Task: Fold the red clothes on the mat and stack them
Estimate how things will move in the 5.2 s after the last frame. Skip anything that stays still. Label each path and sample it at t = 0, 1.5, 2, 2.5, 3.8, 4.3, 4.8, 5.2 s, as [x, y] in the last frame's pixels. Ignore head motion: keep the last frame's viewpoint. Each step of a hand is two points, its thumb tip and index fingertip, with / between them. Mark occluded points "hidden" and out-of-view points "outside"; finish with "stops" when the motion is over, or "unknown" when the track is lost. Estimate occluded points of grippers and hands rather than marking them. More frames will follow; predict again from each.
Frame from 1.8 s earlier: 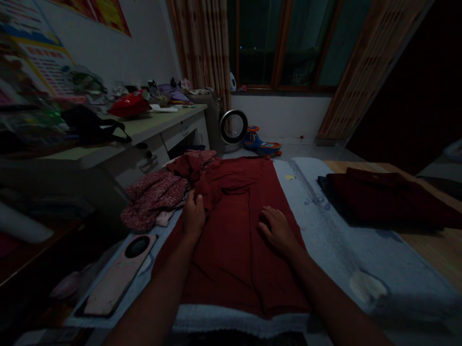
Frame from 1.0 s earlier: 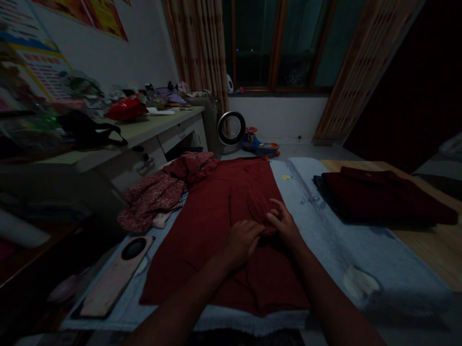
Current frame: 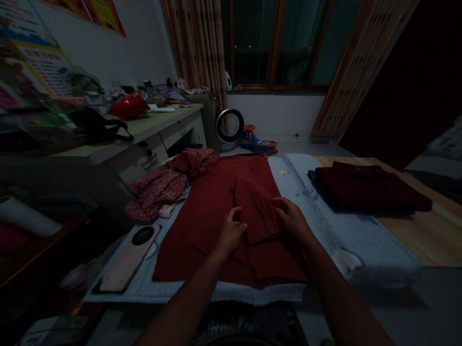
red long-sleeved shirt: [231, 211] [232, 211] [235, 211] [235, 210] [230, 204] stops
right hand: [277, 210]/[270, 202] [287, 237]/[282, 226] [290, 228]/[285, 220] [274, 190]/[271, 188] [258, 163]/[257, 162] [258, 161]/[255, 157] [258, 162]/[257, 156] [248, 170]/[250, 166]

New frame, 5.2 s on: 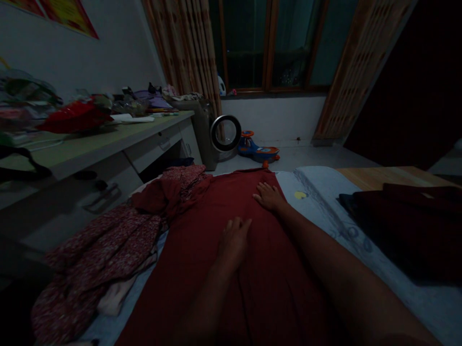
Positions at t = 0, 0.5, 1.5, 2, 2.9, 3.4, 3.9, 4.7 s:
left hand: [242, 235]/[252, 220] [246, 227]/[248, 217] [259, 239]/[256, 222] [255, 235]/[252, 221] [241, 225]/[242, 210] [242, 219]/[242, 212] [235, 228]/[237, 221] [268, 237]/[259, 217]
right hand: [253, 195]/[255, 187] [255, 189]/[256, 186] [255, 190]/[258, 182] [261, 185]/[265, 179] [256, 204]/[255, 196] [255, 206]/[255, 200] [254, 207]/[254, 197] [262, 201]/[264, 192]

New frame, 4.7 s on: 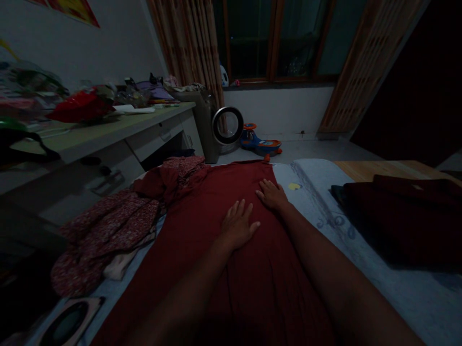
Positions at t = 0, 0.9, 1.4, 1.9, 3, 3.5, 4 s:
left hand: [258, 223]/[252, 205] [261, 225]/[253, 206] [258, 223]/[247, 204] [254, 221]/[249, 204] [262, 270]/[260, 242] [275, 297]/[262, 254] [262, 269]/[256, 242]
right hand: [256, 191]/[259, 183] [254, 177]/[259, 171] [255, 200]/[257, 188] [263, 224]/[262, 208] [281, 252]/[277, 237] [277, 269]/[280, 243] [268, 254]/[268, 233]

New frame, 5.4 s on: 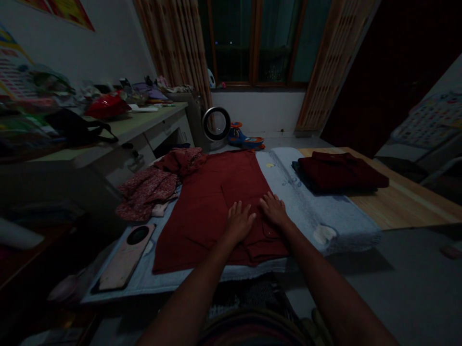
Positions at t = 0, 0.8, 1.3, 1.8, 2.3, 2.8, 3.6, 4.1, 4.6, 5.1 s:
left hand: [253, 216]/[249, 206] [259, 215]/[252, 208] [262, 219]/[262, 205] [262, 219]/[263, 207] [262, 219]/[263, 207] [269, 221]/[265, 206] [267, 218]/[265, 206] [267, 219]/[264, 206] [264, 219]/[264, 206] [261, 219]/[268, 213]
right hand: [260, 203]/[263, 196] [271, 210]/[267, 200] [272, 208]/[267, 199] [270, 208]/[273, 205] [275, 206]/[274, 208] [274, 204]/[275, 207] [274, 203]/[270, 203] [270, 210]/[270, 205] [274, 212]/[271, 205] [277, 212]/[269, 209]

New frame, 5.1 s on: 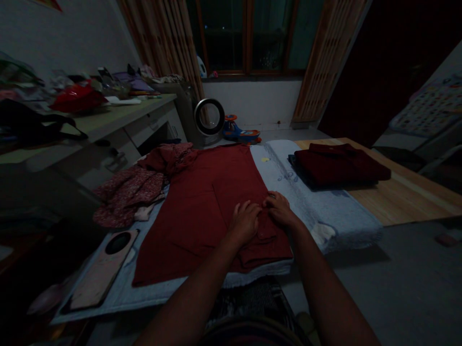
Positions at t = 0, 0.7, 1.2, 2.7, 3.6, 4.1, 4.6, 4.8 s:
left hand: [255, 218]/[263, 211] [255, 220]/[262, 215] [256, 220]/[262, 212] [264, 220]/[271, 212] stops
right hand: [272, 210]/[264, 206] [269, 208]/[262, 195] [260, 201]/[263, 195] [265, 202]/[265, 194] [266, 196]/[266, 192] [263, 197]/[267, 193] stops

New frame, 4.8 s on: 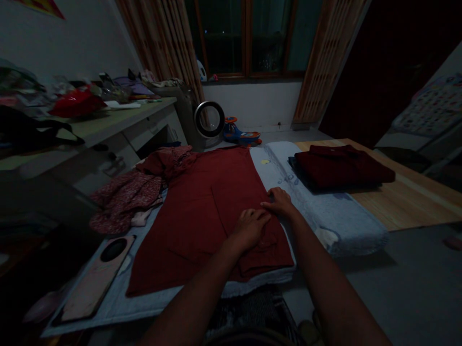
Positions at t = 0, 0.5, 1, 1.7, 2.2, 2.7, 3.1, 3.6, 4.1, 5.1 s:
left hand: [262, 226]/[272, 217] [250, 213]/[257, 204] [251, 221]/[246, 206] [240, 207]/[235, 195] [220, 187]/[219, 184] unknown
right hand: [262, 203]/[268, 196] [265, 189]/[261, 188] [257, 204]/[252, 195] [241, 201]/[240, 190] [240, 187]/[244, 187] [239, 188]/[239, 180] [239, 188]/[239, 180] [239, 189]/[242, 179] [246, 186]/[245, 178] [240, 178]/[244, 170]

